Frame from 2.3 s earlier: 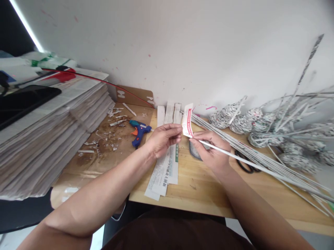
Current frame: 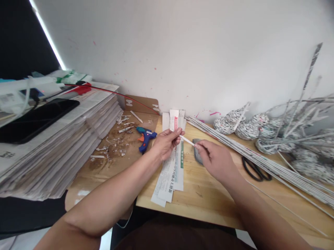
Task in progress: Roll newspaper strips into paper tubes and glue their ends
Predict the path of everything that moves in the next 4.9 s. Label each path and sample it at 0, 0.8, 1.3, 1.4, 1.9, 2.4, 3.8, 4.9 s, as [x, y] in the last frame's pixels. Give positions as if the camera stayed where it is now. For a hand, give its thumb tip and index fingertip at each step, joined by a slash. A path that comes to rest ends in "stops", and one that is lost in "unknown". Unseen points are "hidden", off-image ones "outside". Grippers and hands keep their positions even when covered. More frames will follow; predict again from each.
rolled newspaper tube: [235, 173] [228, 168] [218, 164] [217, 162] [216, 163] [215, 169] [220, 194] [212, 189]
left hand: [182, 129]/[180, 130] [174, 124]/[176, 125] [172, 122]/[173, 123] [171, 122]/[173, 123] [171, 121]/[174, 123] [169, 120]/[172, 123] [168, 120]/[172, 124] [171, 121]/[174, 126]
right hand: [196, 147]/[196, 149] [199, 146]/[199, 155] [197, 150]/[199, 152] [198, 148]/[200, 156] [195, 149]/[196, 151] [192, 147]/[191, 155] [203, 166]/[200, 179] [191, 160]/[190, 170]

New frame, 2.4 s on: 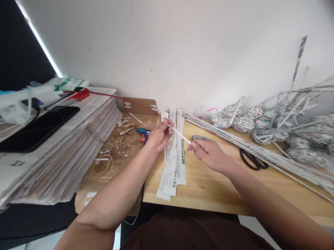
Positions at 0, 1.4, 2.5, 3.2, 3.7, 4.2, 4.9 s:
rolled newspaper tube: [214, 162] [220, 184] [212, 181] [208, 173] [212, 179] [213, 180] [209, 171]
right hand: [192, 144]/[191, 151] [202, 160]/[201, 173] [191, 155]/[191, 165] [205, 169]/[206, 182] [207, 168]/[206, 182] [197, 161]/[199, 173] [190, 156]/[194, 163]

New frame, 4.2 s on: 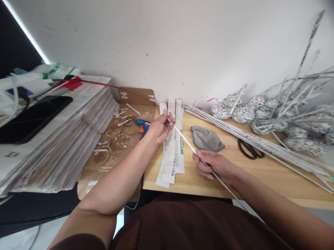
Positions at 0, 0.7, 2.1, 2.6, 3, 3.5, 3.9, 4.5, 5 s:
rolled newspaper tube: [210, 169] [207, 160] [210, 175] [197, 194] [183, 194] [165, 195] [163, 192] [162, 196] [163, 197]
blue hot glue gun: [144, 125] [144, 125] [144, 125] [144, 125] [144, 125] [142, 127] [147, 120] [160, 155] [162, 162]
left hand: [167, 110]/[170, 114] [169, 112]/[172, 116] [190, 125]/[193, 123] [177, 152]/[174, 137] [157, 157]/[155, 157] [130, 163]/[129, 163] [128, 163]/[125, 163] [129, 162]/[128, 159] [130, 162]/[128, 155]
right hand: [196, 150]/[197, 162] [189, 146]/[192, 153] [202, 133]/[198, 132] [168, 146]/[172, 152] [153, 151]/[158, 154] [134, 132]/[145, 138] [139, 128]/[143, 130] [152, 175]/[151, 163] [158, 179]/[157, 172]

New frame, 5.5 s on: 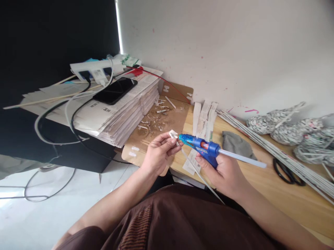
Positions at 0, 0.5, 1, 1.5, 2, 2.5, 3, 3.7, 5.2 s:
rolled newspaper tube: [199, 174] [198, 174] [198, 175] [197, 174] [194, 174] [192, 174] [196, 174] [216, 179] [246, 187]
blue hot glue gun: [204, 148] [204, 147] [201, 151] [200, 149] [204, 136] [179, 113] [174, 117] stops
left hand: [176, 139]/[173, 135] [175, 140]/[172, 136] [174, 141]/[170, 137] [173, 141]/[169, 137] [171, 141]/[166, 137] [171, 143]/[168, 143] [170, 141]/[169, 140] [183, 146]/[180, 145] [203, 152]/[198, 152]
right hand: [198, 159]/[196, 152] [198, 158]/[196, 150] [195, 161]/[194, 156] [195, 160]/[193, 154] [198, 144]/[195, 144] [175, 112]/[177, 129] [176, 153]/[180, 158] [191, 161]/[193, 169] [231, 157]/[223, 168]

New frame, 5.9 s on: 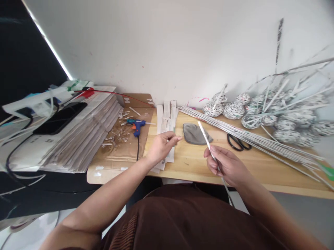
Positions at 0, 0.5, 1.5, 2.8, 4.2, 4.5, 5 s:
rolled newspaper tube: [220, 172] [220, 174] [210, 177] [185, 176] [182, 175] [184, 179] [183, 179]
left hand: [180, 138]/[178, 143] [198, 134]/[198, 137] [179, 152]/[181, 151] [169, 161]/[171, 158] [178, 170]/[177, 168] [180, 174]/[179, 171] [179, 174]/[179, 172]
right hand: [210, 147]/[206, 156] [209, 154]/[206, 164] [194, 169]/[198, 177] [182, 172]/[182, 182] [185, 176]/[186, 187] [185, 177]/[187, 190] [185, 180]/[186, 190]

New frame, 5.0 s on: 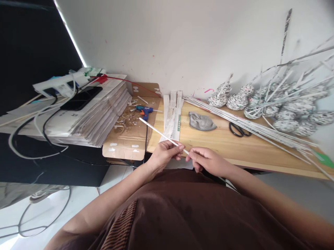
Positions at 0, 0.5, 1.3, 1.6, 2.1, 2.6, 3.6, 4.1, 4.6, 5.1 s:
rolled newspaper tube: [188, 153] [189, 154] [191, 156] [193, 158] [194, 157] [194, 158] [197, 163] stops

